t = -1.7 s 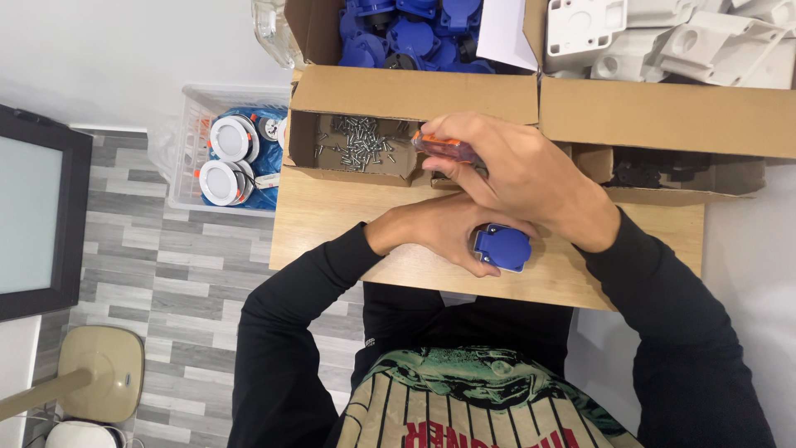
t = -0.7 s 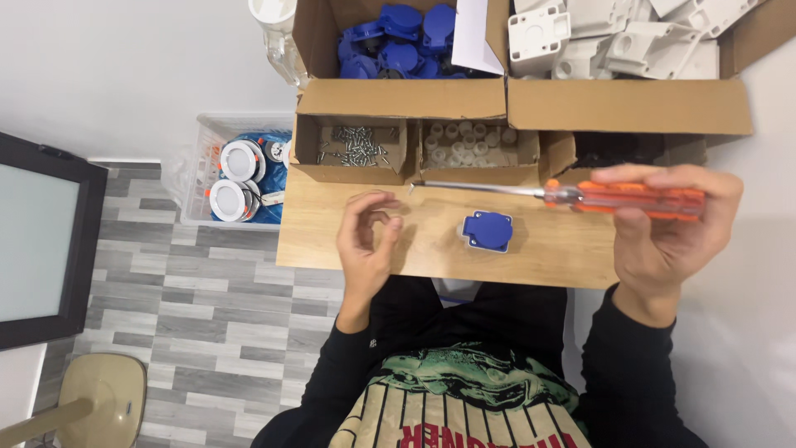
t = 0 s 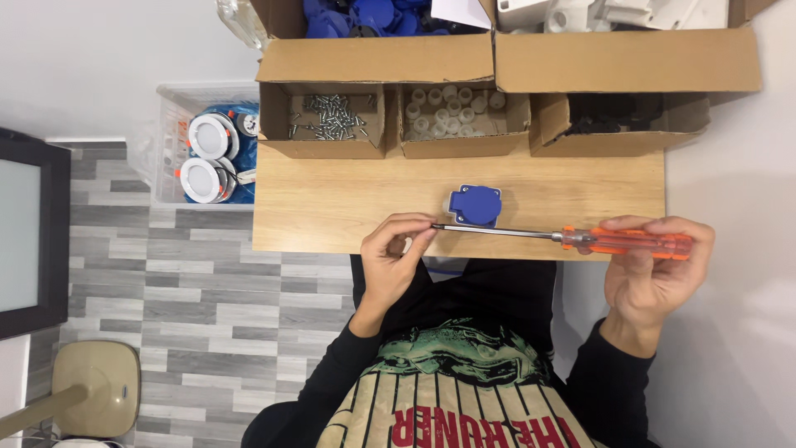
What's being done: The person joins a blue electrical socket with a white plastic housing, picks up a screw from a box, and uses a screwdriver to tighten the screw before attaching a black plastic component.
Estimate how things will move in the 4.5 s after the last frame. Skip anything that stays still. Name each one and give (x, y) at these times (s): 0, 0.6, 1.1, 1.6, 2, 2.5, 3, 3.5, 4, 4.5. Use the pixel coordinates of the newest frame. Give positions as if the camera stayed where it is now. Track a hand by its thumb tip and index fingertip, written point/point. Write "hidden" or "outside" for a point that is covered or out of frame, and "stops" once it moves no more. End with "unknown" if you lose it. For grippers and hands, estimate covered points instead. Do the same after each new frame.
orange-handled screwdriver: (575, 239) (602, 243) (624, 207) (596, 200) (561, 193) (575, 195) (557, 206) (564, 207) (551, 208) (560, 206)
small metal screw: (433, 225) (456, 253) (494, 221) (490, 218) (487, 213) (491, 216) stops
left hand: (434, 233)/(430, 226) (456, 260)/(458, 261) (462, 237)/(478, 190) (464, 236)/(472, 187) (474, 242)/(477, 188) stops
right hand: (639, 246)/(658, 229) (686, 249)/(722, 221) (721, 205)/(770, 142) (671, 194)/(714, 128) (600, 204)/(633, 109) (543, 177)/(657, 126) (603, 222)/(618, 150) (537, 192)/(603, 149) (590, 227)/(609, 161) (529, 197)/(605, 147)

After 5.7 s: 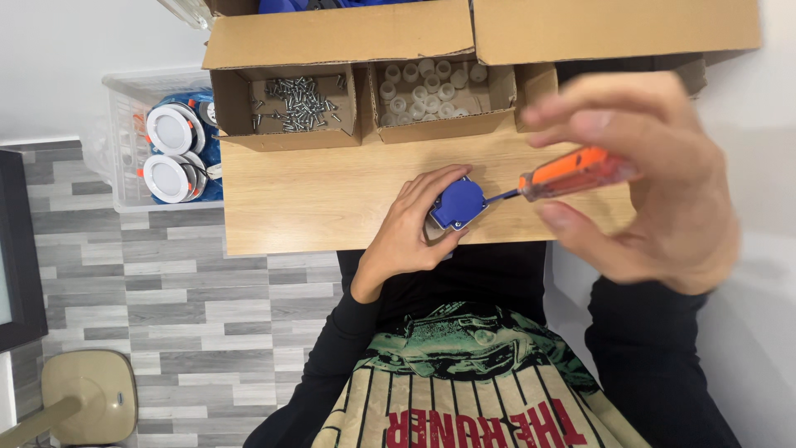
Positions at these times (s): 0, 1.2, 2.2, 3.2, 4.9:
orange-handled screwdriver: (537, 184) (536, 200) (529, 196) (534, 189) (640, 141)
right hand: (541, 200)/(582, 122) (587, 206)/(548, 174) (525, 211)/(549, 179) (539, 209)/(558, 141) (718, 83)/outside

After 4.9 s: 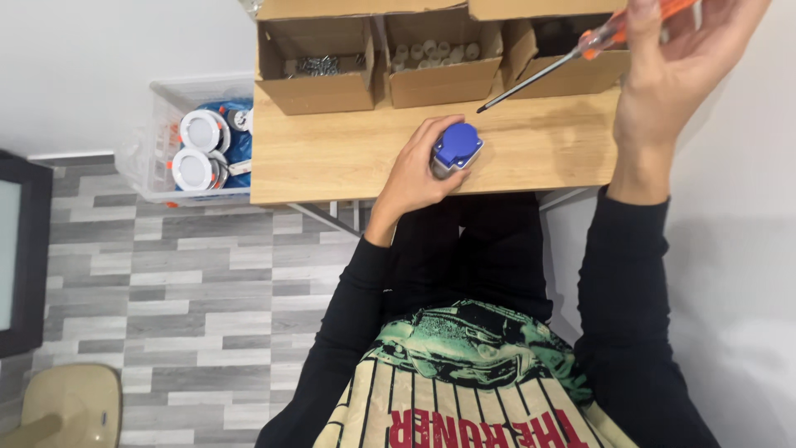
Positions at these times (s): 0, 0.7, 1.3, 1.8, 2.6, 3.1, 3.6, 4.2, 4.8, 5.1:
orange-handled screwdriver: (595, 44) (547, 99) (500, 118) (500, 123) (497, 123) (496, 123) (497, 122) (492, 125) (494, 127) (485, 124)
blue socket with white housing: (456, 148) (461, 138) (458, 141) (443, 152) (427, 150) (430, 143) (443, 144) (403, 153) (188, 131) hidden
left hand: (467, 170)/(462, 116) (467, 161)/(481, 139) (472, 157)/(456, 113) (448, 160)/(440, 122) (433, 172)/(434, 121) (428, 165)/(419, 117) (444, 171)/(432, 114) (393, 167)/(397, 126) (151, 112)/(185, 102) (244, 150)/(239, 157)
right hand: outside (570, 89)/(603, 74) (515, 135)/(527, 113) (516, 135)/(528, 115) (513, 135)/(526, 113) (515, 137)/(526, 116) (515, 136)/(526, 114) (514, 136)/(526, 119) (515, 138)/(528, 122) (506, 137)/(515, 120)

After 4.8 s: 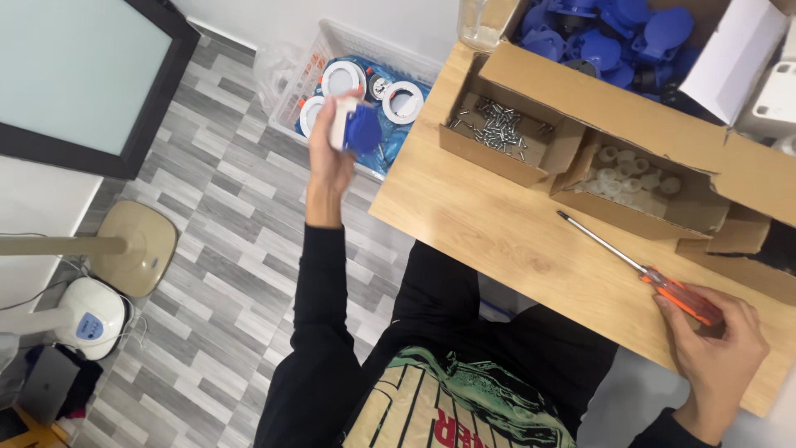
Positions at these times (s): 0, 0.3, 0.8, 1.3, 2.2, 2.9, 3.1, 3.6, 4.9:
orange-handled screwdriver: (648, 275) (641, 272) (646, 273) (655, 265) (661, 262) stops
blue socket with black terminal back: hidden hidden hidden hidden (646, 194) (598, 289) (598, 295) (597, 291) (626, 289)
left hand: (334, 99)/(366, 97) (377, 130)/(369, 132) outside (606, 33)/(644, 9) (661, 221)/(683, 180) (604, 320)/(617, 279) (609, 329)/(613, 282) (607, 329)/(609, 269) (614, 329)/(630, 300)
right hand: (661, 296)/(688, 290) (655, 293)/(677, 286) (664, 298)/(685, 292) (678, 289)/(716, 285) outside/(780, 274) (743, 237)/(772, 232) (740, 237)/(775, 227) outside (628, 311)/(641, 296)

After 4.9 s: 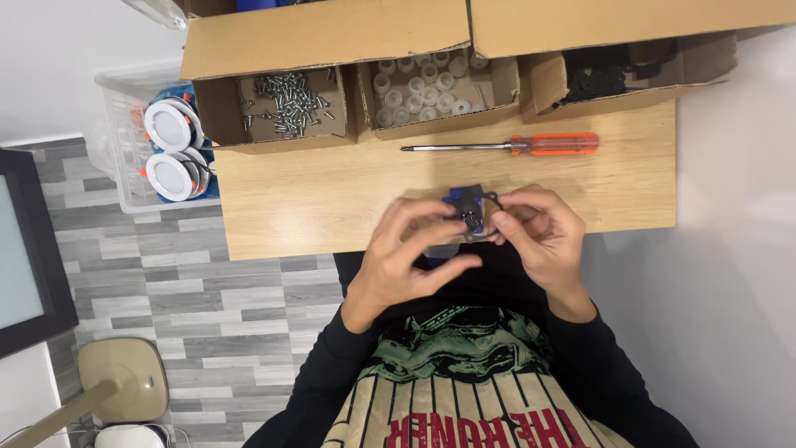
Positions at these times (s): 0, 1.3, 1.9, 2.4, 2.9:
black plastic gasket: (486, 212) (462, 198) stops
left hand: (477, 254)/(467, 223) (454, 225)/(460, 225) (456, 224)/(461, 220) (451, 227)/(456, 226) (444, 229)/(451, 232)
right hand: (499, 216)/(502, 195) (482, 222)/(481, 218) (479, 220)/(476, 215) (478, 221)/(476, 218) (483, 226)/(473, 227)

